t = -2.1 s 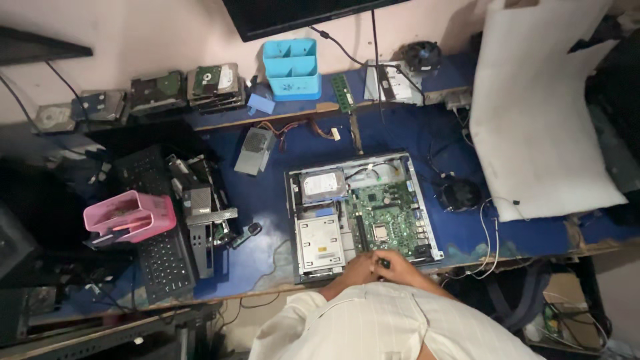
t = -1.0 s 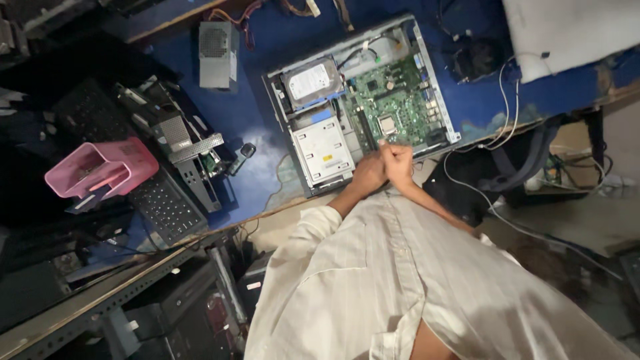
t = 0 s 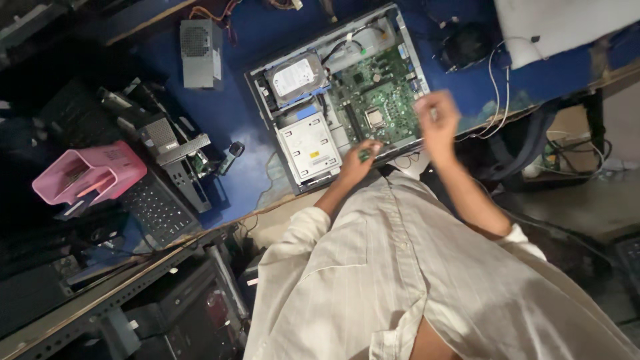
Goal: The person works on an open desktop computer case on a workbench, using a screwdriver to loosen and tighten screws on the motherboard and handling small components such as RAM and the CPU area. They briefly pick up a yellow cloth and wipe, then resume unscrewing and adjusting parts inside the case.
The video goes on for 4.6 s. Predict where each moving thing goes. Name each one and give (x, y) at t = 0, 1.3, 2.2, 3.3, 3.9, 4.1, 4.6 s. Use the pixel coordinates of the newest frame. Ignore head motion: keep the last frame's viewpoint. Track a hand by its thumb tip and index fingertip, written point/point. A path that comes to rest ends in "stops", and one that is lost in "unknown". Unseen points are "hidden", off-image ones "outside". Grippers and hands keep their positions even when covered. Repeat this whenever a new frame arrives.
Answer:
green-handled screwdriver: (365, 155) (362, 147) (360, 145) (379, 109) (429, 84) (459, 49) (474, 56)
left hand: (379, 148)/(378, 142) (367, 136)/(365, 133) (366, 131)/(360, 129) (388, 111)/(385, 105) (385, 109)/(388, 99) (383, 87)/(387, 77) (406, 77)/(408, 74)
right hand: (416, 99)/(419, 101) (433, 58)/(433, 55) (442, 62)/(442, 60) (389, 98)/(386, 98) (434, 90)/(433, 76) (469, 50)/(475, 37) (481, 57)/(487, 43)

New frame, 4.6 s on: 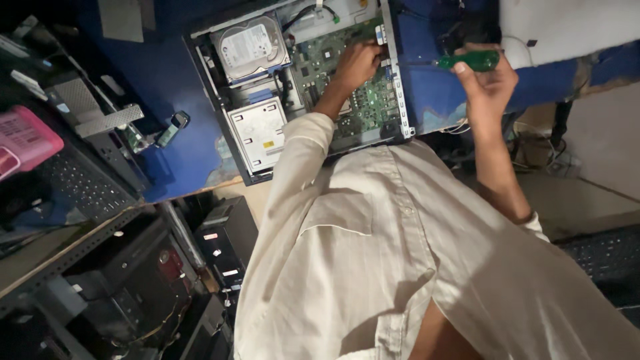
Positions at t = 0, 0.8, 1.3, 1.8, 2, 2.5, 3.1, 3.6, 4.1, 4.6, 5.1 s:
green-handled screwdriver: (452, 62) (452, 62) (434, 59) (441, 60) (443, 60) (445, 60) (446, 53) (440, 52) (434, 54) (412, 50) (397, 51)
left hand: (380, 57)/(383, 53) (378, 59)/(382, 48) (377, 55)/(382, 40) (377, 58)/(382, 44) (375, 61)/(382, 43) (377, 58)/(383, 44) (376, 56)/(386, 40) (375, 56)/(377, 49) (380, 52)/(387, 42) stops
right hand: (459, 65)/(469, 49) (457, 66)/(467, 51) (436, 67)/(446, 48) (442, 66)/(452, 46) (443, 67)/(453, 47) (445, 66)/(455, 48) (445, 59)/(455, 44) (441, 58)/(451, 37) (434, 59)/(458, 37) (412, 59)/(431, 39) (401, 56)/(409, 40)

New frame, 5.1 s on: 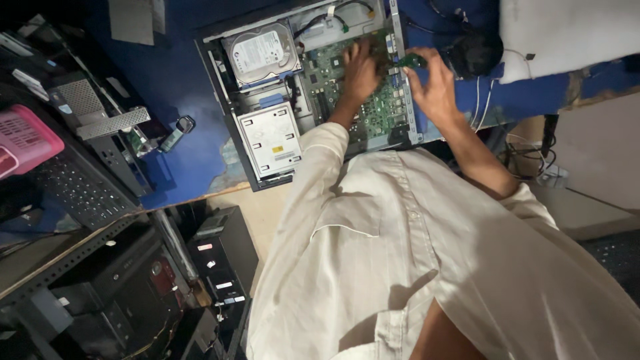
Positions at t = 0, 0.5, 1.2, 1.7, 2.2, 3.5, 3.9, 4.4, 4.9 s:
green-handled screwdriver: (404, 62) (403, 62) (401, 64) (397, 58) (389, 54) (388, 32) (393, 40) (391, 49) (394, 48)
left hand: (384, 68)/(387, 53) (388, 65)/(388, 57) (385, 69)/(391, 62) (379, 71)/(376, 54) (381, 61)/(378, 42) (387, 51)/(381, 39) (387, 55)/(380, 45) (393, 56)/(386, 34) (388, 60)/(383, 39)
right hand: (408, 67)/(417, 51) (405, 68)/(414, 53) (398, 66)/(416, 53) (399, 60)/(407, 45) (386, 45)/(415, 56) (383, 44)/(388, 23) (400, 51)/(398, 36) (399, 70)/(386, 49) (390, 63)/(396, 39)

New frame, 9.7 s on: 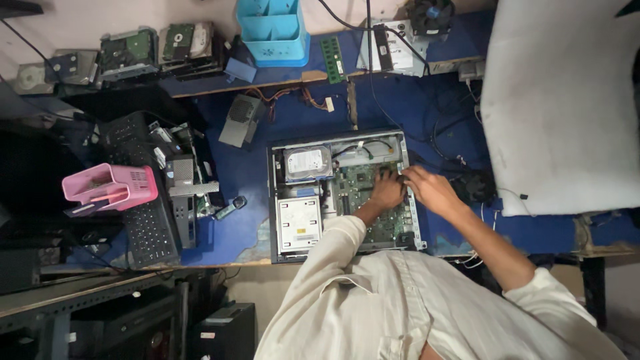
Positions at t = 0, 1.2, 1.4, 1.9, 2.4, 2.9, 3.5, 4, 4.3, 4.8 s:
green-handled screwdriver: (404, 178) (401, 181) (401, 181) (402, 177) (403, 178) (408, 180) (409, 180) (438, 184) (439, 203) (412, 206)
left hand: (409, 187)/(405, 172) (404, 192)/(402, 175) (404, 198)/(401, 177) (403, 192)/(403, 176) (407, 187)/(404, 173) (406, 192)/(407, 171) (406, 192)/(405, 170) (407, 189)/(408, 178) (394, 217)/(405, 204) (392, 224)/(385, 210)
right hand: (406, 183)/(403, 172) (403, 185)/(401, 175) (403, 185)/(401, 176) (398, 182)/(401, 167) (405, 182)/(402, 170) (390, 179)/(393, 180) (394, 161)/(393, 168) (431, 169)/(428, 179) (479, 172)/(475, 197) (428, 192)/(429, 212)

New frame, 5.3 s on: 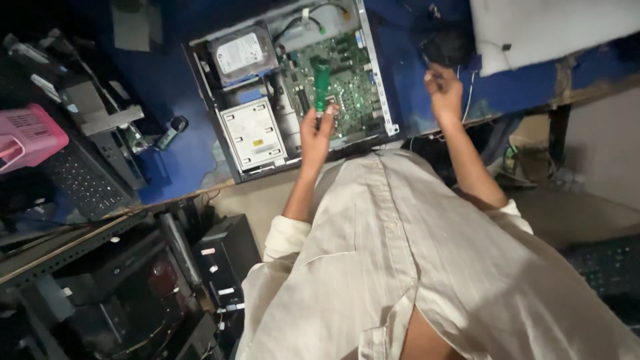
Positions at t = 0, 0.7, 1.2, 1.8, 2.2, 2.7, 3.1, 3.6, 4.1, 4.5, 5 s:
green-handled screwdriver: (321, 92) (304, 106) (327, 91) (324, 76) (327, 68) (329, 82) (405, 49) (419, 117) (399, 124) (386, 125) (382, 121)
left hand: (331, 112)/(337, 111) (314, 120)/(321, 113) (333, 109)/(339, 100) (331, 93)/(335, 92) (333, 86)/(337, 82) (343, 97)/(341, 96) (331, 99)/(330, 88) (355, 117)/(362, 112) (365, 127)/(373, 125) stops
right hand: (424, 69)/(429, 57) (398, 60)/(398, 60) (387, 75)/(385, 70) (372, 72)/(372, 66) (341, 85)/(337, 78) (339, 86)/(341, 75) (413, 38)/(414, 32) (416, 119)/(423, 109) (396, 130)/(400, 116) (386, 132)/(389, 118) (383, 128)/(387, 112)

